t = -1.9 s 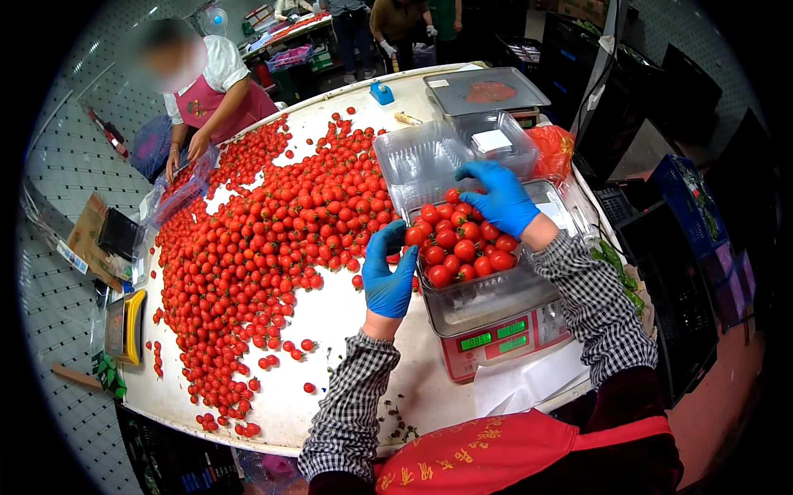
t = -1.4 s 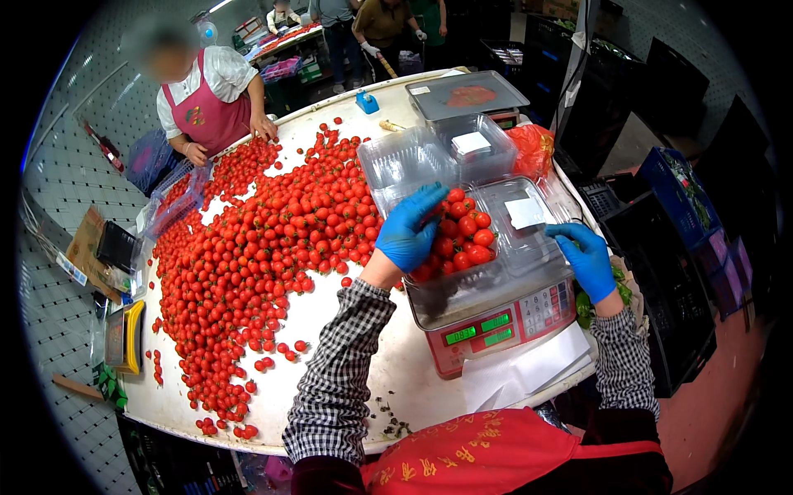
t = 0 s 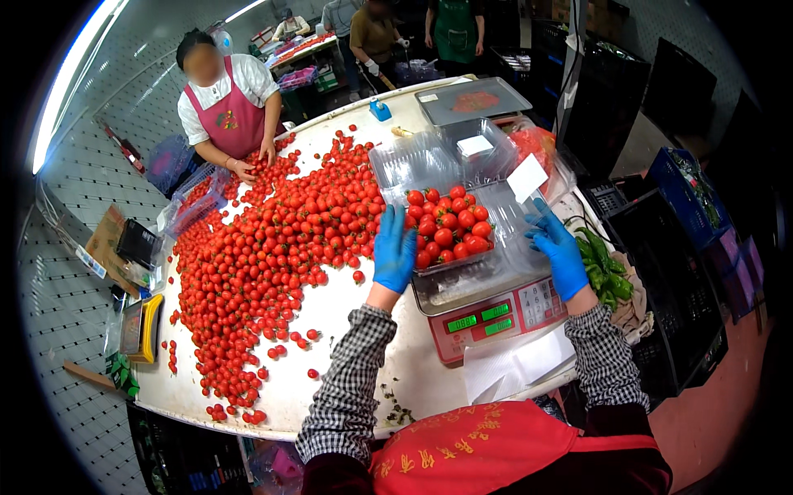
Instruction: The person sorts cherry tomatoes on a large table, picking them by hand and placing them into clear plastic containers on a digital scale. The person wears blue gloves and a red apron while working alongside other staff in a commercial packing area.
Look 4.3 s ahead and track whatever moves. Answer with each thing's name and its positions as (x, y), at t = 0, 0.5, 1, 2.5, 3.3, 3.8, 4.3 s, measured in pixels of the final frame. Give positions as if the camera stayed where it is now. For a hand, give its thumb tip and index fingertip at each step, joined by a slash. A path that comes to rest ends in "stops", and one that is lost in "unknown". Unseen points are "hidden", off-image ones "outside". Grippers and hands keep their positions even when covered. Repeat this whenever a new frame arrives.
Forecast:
left hand: (413, 232)/(399, 208) (417, 217)/(406, 202) (386, 191)/(401, 186) (392, 216)/(398, 217) (398, 203)/(404, 204) (399, 204)/(403, 202) (404, 253)/(407, 250)
right hand: (535, 238)/(535, 206) (501, 241)/(495, 199) (503, 245)/(487, 204) (498, 259)/(460, 241) (497, 261)/(459, 242) (436, 258)/(421, 215) (405, 242)/(397, 213)

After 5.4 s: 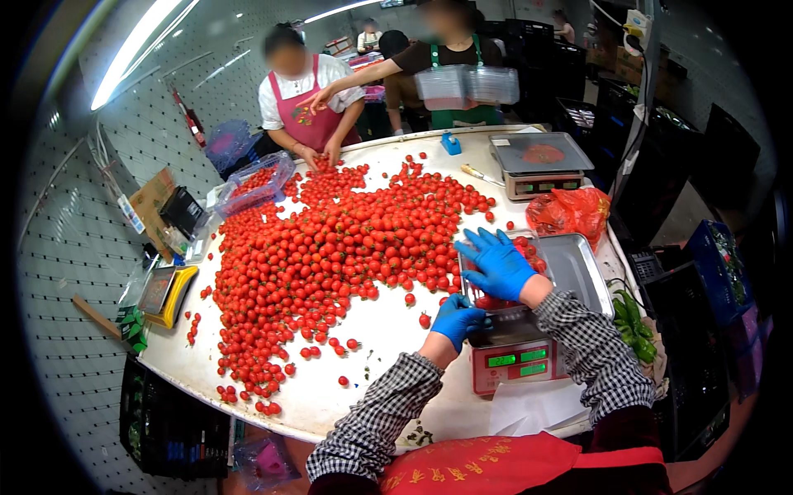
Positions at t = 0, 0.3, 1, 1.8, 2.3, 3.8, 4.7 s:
clear plastic clamshell box of cherry tomatoes: (502, 272) (505, 273) (504, 274) (504, 295) (443, 345) (333, 485) (285, 468)
left hand: (481, 310)/(473, 306) (480, 308)/(474, 305) (464, 272)/(465, 278) (451, 296)/(452, 287) (413, 376)/(416, 342) outside/(335, 491) (290, 494)/(287, 480)
right hand: (465, 273)/(459, 243) (531, 255)/(539, 223) (536, 276)/(532, 261) (544, 314)/(548, 277) (480, 367)/(485, 309) (313, 400)/(294, 404) (328, 319)/(326, 315)

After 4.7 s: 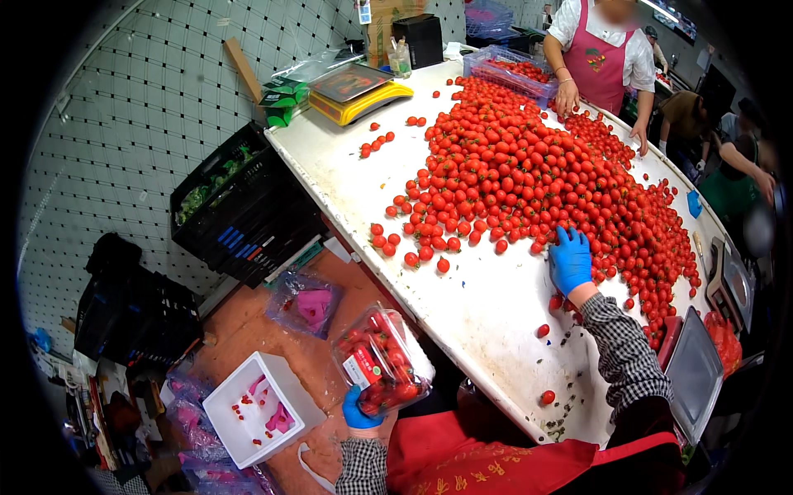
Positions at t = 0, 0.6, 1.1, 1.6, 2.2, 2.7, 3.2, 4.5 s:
clear plastic clamshell box of cherry tomatoes: (382, 360) (364, 347) (369, 237) (362, 195) (364, 184) stops
left hand: (356, 389)/(363, 370) (340, 375)/(349, 354) (344, 254)/(351, 242) (346, 193)/(347, 190) (420, 193)/(424, 187) (436, 231)/(432, 218) (551, 279)/(539, 257) (535, 328)/(526, 293)
right hand: (556, 255)/(553, 249) (381, 256)/(365, 234) (456, 243)/(458, 224) (526, 272)/(521, 249) (518, 363)/(514, 342) (491, 397)/(475, 375) (568, 302)/(561, 281) (590, 330)/(591, 310)

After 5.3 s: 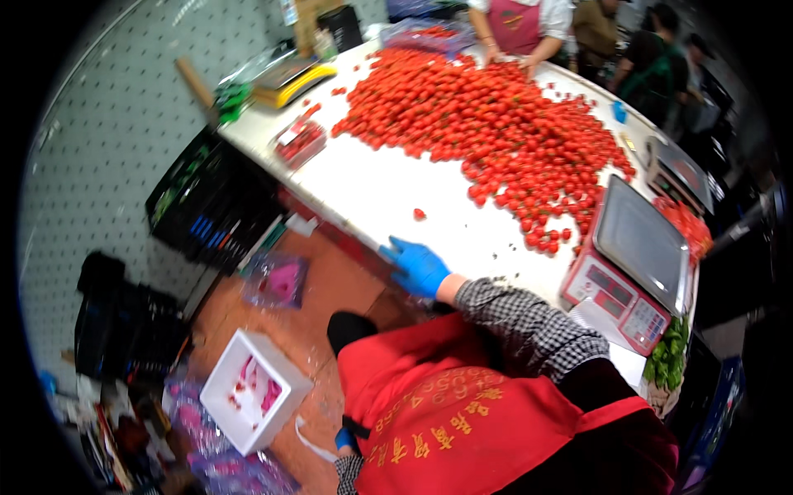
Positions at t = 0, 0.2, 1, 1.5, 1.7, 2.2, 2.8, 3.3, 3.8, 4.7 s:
red cherry tomato: hidden hidden hidden (457, 188) (457, 188) (452, 178) (479, 186) (499, 198) (503, 183) (464, 172)
left hand: (355, 425)/(359, 428) (351, 410)/(355, 413) (346, 398)/(348, 402) (335, 391)/(337, 394) (328, 325)/(329, 322) (439, 209)/(449, 194) (465, 220)/(462, 199) (485, 215)/(488, 199) (494, 210)/(494, 194) (453, 210)/(449, 180)
right hand: (397, 270)/(383, 247) (404, 274)/(397, 253) (475, 223)/(484, 191) (485, 273)/(486, 246) (484, 275)/(485, 247) (481, 273)/(484, 247) (481, 273)/(483, 248) (481, 273)/(483, 247) (482, 272)/(483, 247) (497, 229)/(501, 206)

